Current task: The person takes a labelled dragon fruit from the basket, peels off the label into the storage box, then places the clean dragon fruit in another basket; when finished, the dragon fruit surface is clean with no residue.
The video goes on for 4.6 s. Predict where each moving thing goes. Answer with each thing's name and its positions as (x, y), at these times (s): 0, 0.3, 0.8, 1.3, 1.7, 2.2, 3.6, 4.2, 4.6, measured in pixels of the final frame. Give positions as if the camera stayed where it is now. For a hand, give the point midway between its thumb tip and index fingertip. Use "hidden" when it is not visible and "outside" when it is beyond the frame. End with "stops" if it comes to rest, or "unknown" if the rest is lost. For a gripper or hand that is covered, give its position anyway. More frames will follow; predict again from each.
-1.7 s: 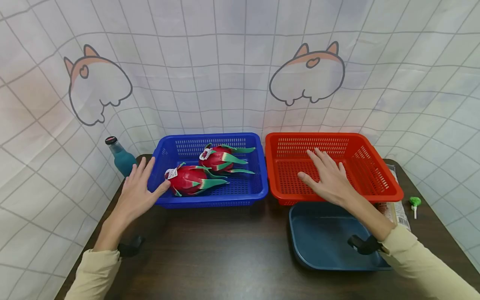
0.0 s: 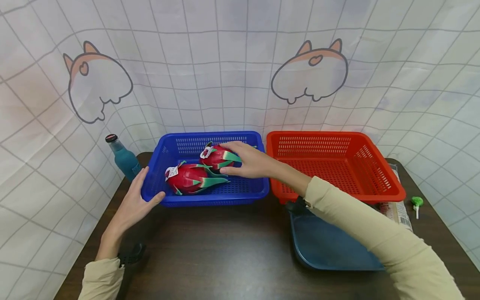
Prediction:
red dragon fruit: (191, 178) (191, 178) (191, 178) (191, 178) (191, 178) (187, 180) (184, 180) (181, 166) (179, 162)
white printed fruit label: (172, 172) (172, 172) (172, 172) (172, 172) (172, 172) (172, 172) (171, 173) (168, 157) (165, 152)
right hand: (221, 158) (204, 161) (188, 161) (179, 168) (179, 172) (180, 174) (180, 178) (175, 165) (174, 161)

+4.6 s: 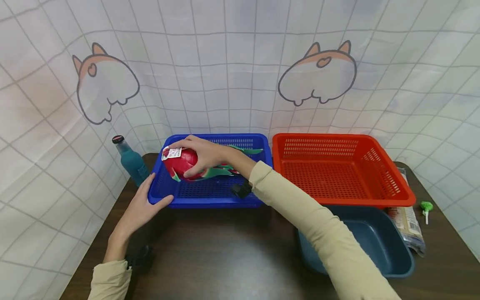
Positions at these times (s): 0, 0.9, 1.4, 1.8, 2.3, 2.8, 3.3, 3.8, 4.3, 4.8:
red dragon fruit: (185, 163) (199, 207) (216, 245) (228, 250) (231, 244) (232, 245) (232, 244) (233, 244) (233, 245) (236, 250)
white printed fruit label: (172, 153) (181, 197) (198, 237) (212, 241) (217, 233) (216, 233) (217, 234) (216, 234) (216, 235) (219, 238)
right hand: (180, 162) (192, 205) (208, 242) (220, 246) (226, 238) (229, 239) (231, 241) (232, 241) (232, 241) (221, 241)

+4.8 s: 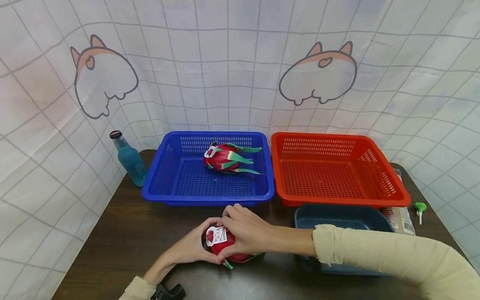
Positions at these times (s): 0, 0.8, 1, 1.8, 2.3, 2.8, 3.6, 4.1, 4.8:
white printed fruit label: (217, 236) (215, 237) (216, 237) (211, 237) (213, 238) (213, 237) (257, 232) (317, 235) (314, 238)
right hand: (219, 238) (212, 227) (211, 225) (210, 223) (210, 225) (211, 225) (250, 217) (308, 223) (306, 229)

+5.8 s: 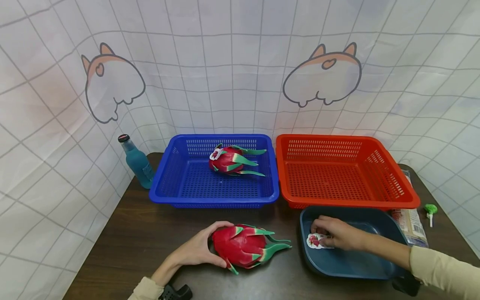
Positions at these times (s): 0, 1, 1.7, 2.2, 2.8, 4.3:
red dragon fruit: (241, 246) (241, 246) (240, 245) (240, 246) (244, 246) (257, 209)
left hand: (230, 238) (230, 238) (230, 237) (231, 237) (240, 244) (255, 207)
right hand: (311, 235) (336, 219) (395, 176) (388, 184) stops

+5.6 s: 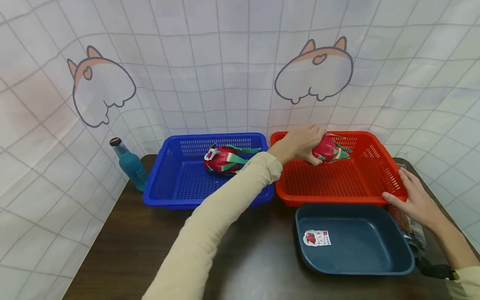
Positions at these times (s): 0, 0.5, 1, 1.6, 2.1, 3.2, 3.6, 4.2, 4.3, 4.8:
red dragon fruit: (325, 149) (339, 156) (335, 158) (339, 159) (340, 160) (327, 160) stops
left hand: (318, 148) (326, 158) (324, 159) (327, 162) (328, 161) (340, 156) (341, 158) (290, 146) (280, 146) unknown
right hand: (384, 180) (385, 180) (385, 180) (385, 179) (385, 179) (384, 178) (377, 171) (343, 169) (339, 169) (312, 163)

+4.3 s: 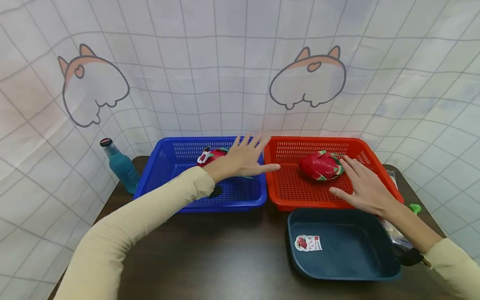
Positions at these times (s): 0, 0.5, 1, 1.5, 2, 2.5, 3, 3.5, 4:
red dragon fruit: (215, 157) (215, 157) (215, 157) (215, 157) (215, 157) (214, 165) stops
right hand: (331, 175) (305, 168) (260, 154) (222, 146) (210, 142) (207, 156) (208, 162) stops

